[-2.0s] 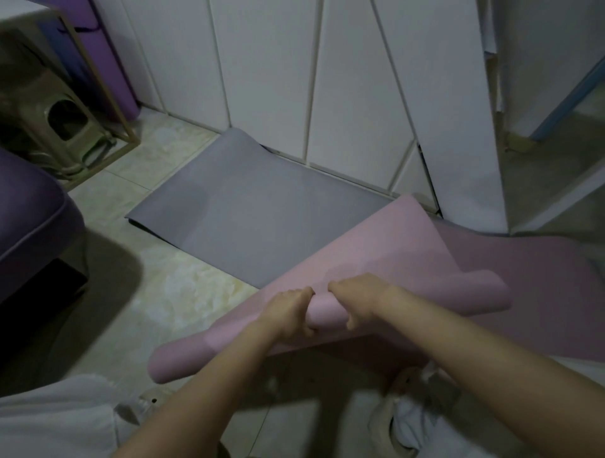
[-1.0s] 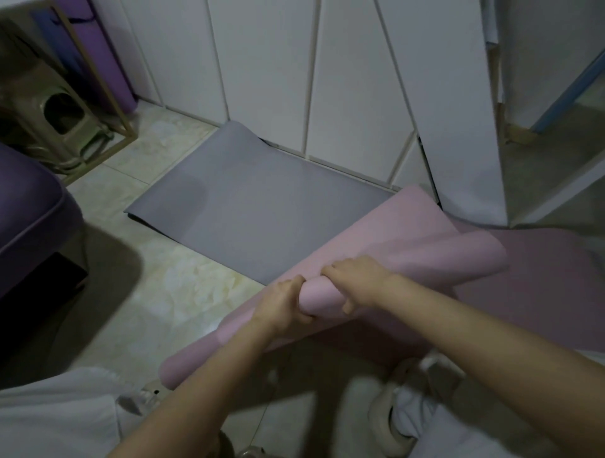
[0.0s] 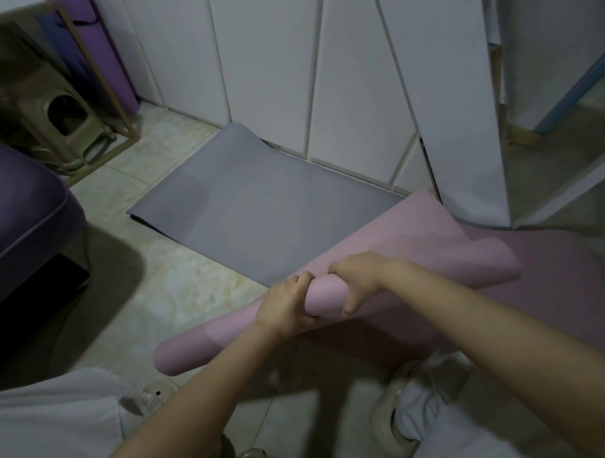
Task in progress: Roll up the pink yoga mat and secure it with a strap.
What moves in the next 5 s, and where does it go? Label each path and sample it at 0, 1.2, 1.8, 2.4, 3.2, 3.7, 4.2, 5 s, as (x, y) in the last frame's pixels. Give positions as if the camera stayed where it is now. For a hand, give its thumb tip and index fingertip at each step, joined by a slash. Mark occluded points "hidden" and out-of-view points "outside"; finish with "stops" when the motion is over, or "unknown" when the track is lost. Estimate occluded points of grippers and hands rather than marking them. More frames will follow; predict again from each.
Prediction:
pink yoga mat: (327, 295) (331, 295) (340, 303) (340, 294) (340, 299) (353, 296) (358, 304) (353, 300)
left hand: (326, 312)/(313, 280) (328, 314)/(320, 280) (338, 329)/(332, 278) (330, 315)/(330, 278) (331, 318)/(325, 283) (341, 320)/(341, 281) (345, 326)/(342, 278) (345, 321)/(342, 269)
right hand: (342, 313)/(331, 279) (346, 312)/(329, 276) (357, 319)/(337, 283) (368, 309)/(342, 266) (359, 316)/(341, 282) (376, 302)/(361, 268) (374, 320)/(358, 287) (368, 314)/(356, 272)

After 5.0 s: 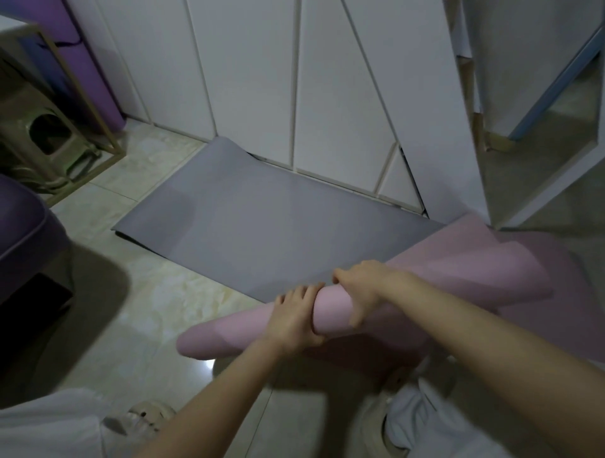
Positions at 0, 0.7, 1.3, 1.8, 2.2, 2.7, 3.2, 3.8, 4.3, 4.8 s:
pink yoga mat: (335, 309) (344, 301) (340, 287) (328, 275) (329, 285) (321, 294) (330, 304) (336, 313) (340, 322) (335, 316)
left hand: (328, 330)/(323, 279) (330, 322)/(328, 286) (323, 309)/(320, 262) (301, 293)/(312, 254) (309, 306)/(317, 272) (288, 329)/(296, 274) (308, 324)/(318, 283) (304, 360)/(309, 298) (318, 340)/(328, 297) (311, 373)/(308, 303)
right hand: (349, 322)/(337, 281) (374, 303)/(354, 269) (358, 296)/(353, 257) (340, 292)/(338, 250) (355, 301)/(346, 257) (334, 309)/(332, 268) (362, 319)/(344, 269) (354, 325)/(346, 282) (370, 337)/(353, 288) (354, 330)/(348, 284)

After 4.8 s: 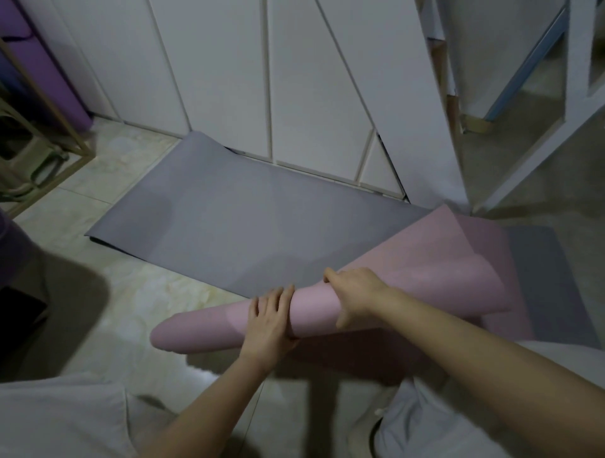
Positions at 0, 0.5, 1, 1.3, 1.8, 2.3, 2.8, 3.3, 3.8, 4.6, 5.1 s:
pink yoga mat: (318, 308) (320, 316) (332, 324) (337, 328) (343, 306) (294, 271) (292, 294) (308, 301) (309, 305) (324, 319) (341, 318)
left hand: (296, 366)/(291, 297) (301, 341)/(304, 295) (313, 354)/(310, 295) (317, 365)/(319, 308) (313, 328)/(324, 278) (250, 293)/(271, 251) (269, 315)/(278, 268) (289, 340)/(289, 275) (286, 333)/(295, 279) (298, 354)/(292, 296) (297, 308)/(296, 299)
right hand: (336, 321)/(329, 276) (343, 334)/(330, 284) (347, 341)/(341, 290) (348, 343)/(345, 297) (365, 328)/(356, 278) (313, 301)/(316, 254) (315, 315)/(305, 260) (328, 316)/(317, 268) (319, 321)/(311, 272) (358, 332)/(335, 288) (380, 323)/(356, 290)

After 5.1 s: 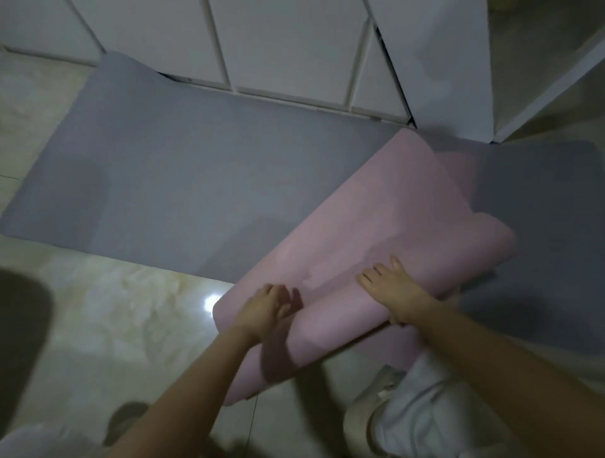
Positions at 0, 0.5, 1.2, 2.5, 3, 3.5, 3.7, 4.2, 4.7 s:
pink yoga mat: (345, 307) (352, 298) (342, 276) (267, 313) (283, 330) (247, 360) (239, 364) (232, 360) (236, 356)
left hand: (287, 304)/(285, 288) (296, 271)/(266, 245) (276, 241)/(265, 237) (167, 310)/(172, 284) (278, 374)/(254, 333) (228, 386)/(200, 333) (209, 430)/(209, 332) (209, 385)/(215, 302) (219, 383)/(188, 310)
right hand: (394, 310)/(360, 269) (392, 293)/(365, 270) (397, 306)/(367, 262) unknown

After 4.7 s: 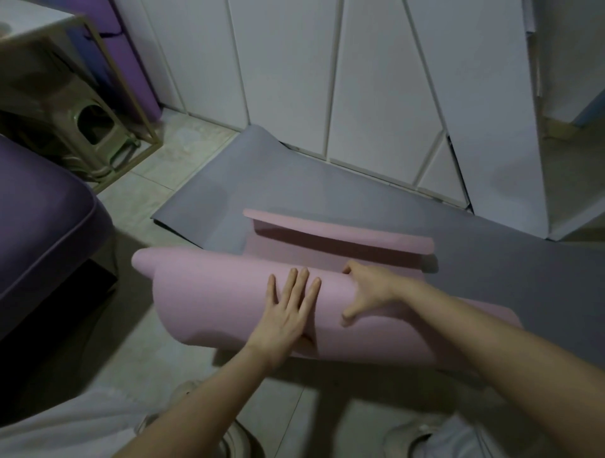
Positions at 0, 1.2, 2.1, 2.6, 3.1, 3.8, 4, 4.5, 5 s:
pink yoga mat: (325, 314) (330, 313) (323, 315) (336, 324) (328, 320) (337, 324) (340, 319) (323, 314) (333, 321)
left hand: (303, 338)/(308, 270) (308, 334)/(322, 274) (305, 324)/(329, 273) (296, 346)/(323, 281) (285, 325)/(323, 280) (299, 338)/(325, 281) (297, 331)/(331, 269) (289, 328)/(317, 275) (295, 335)/(323, 279)
right hand: (339, 320)/(342, 275) (340, 326)/(344, 272) (325, 341)/(338, 284) (345, 322)/(361, 281) (326, 315)/(341, 286) (343, 322)/(362, 290) (348, 317)/(358, 294) (331, 333)/(343, 281) (346, 340)/(359, 289)

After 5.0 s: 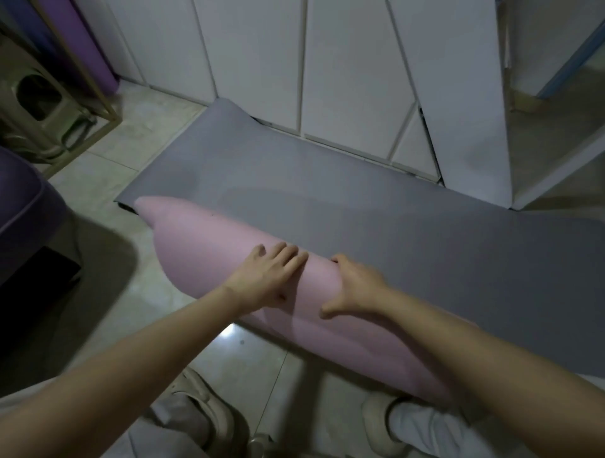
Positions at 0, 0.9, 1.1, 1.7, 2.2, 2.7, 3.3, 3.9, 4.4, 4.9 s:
pink yoga mat: (306, 295) (302, 296) (303, 299) (321, 290) (314, 282) (318, 291) (313, 255) (287, 186) (323, 162) (300, 138)
left hand: (269, 311)/(295, 255) (275, 308)/(297, 256) (280, 305)/(301, 255) (286, 300)/(316, 247) (268, 295)/(305, 234) (284, 300)/(305, 256) (318, 221)/(279, 216) (310, 236)/(259, 195) (333, 225)/(293, 175) (314, 178)/(271, 120)
right hand: (318, 312)/(331, 262) (302, 314)/(322, 252) (310, 311)/(327, 261) (329, 271)/(337, 268) (312, 271)/(337, 241) (328, 307)/(347, 255) (316, 273)/(343, 239) (308, 221)/(324, 194) (309, 174)/(358, 150) (305, 208)/(324, 157)

